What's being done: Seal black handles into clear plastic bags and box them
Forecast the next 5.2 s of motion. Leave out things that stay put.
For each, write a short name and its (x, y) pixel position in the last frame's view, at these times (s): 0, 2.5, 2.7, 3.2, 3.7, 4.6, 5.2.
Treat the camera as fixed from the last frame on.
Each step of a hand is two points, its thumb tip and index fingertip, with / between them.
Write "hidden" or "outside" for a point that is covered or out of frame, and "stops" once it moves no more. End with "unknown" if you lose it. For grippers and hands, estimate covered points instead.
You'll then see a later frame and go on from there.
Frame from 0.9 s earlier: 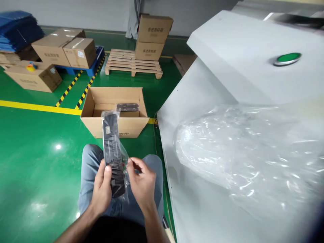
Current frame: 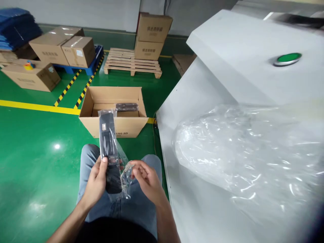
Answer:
black plastic handle: (110, 154) hidden (114, 165) (114, 166) (107, 172) (117, 172) (116, 178)
clear plastic bag: (114, 155) (118, 168) (120, 170) (118, 170) (118, 181) (125, 184) (125, 193)
right hand: (131, 168)/(127, 167) (127, 161)/(121, 160) (128, 164)/(120, 162) (126, 168)/(119, 168) (132, 164)/(127, 171) (138, 154)/(133, 155) (147, 154)/(139, 159)

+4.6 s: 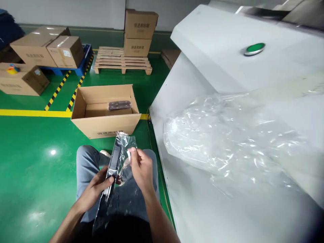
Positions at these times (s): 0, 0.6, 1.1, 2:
black plastic handle: (112, 169) (111, 175) (104, 171) (116, 170)
clear plastic bag: (120, 179) (120, 187) (121, 175) (128, 169)
left hand: (112, 174)/(116, 167) (108, 174)/(115, 169) (93, 162)/(114, 166) (104, 166)/(112, 162)
right hand: (131, 149)/(127, 150) (139, 148)/(132, 154) (144, 145)/(137, 151) (149, 138)/(144, 145)

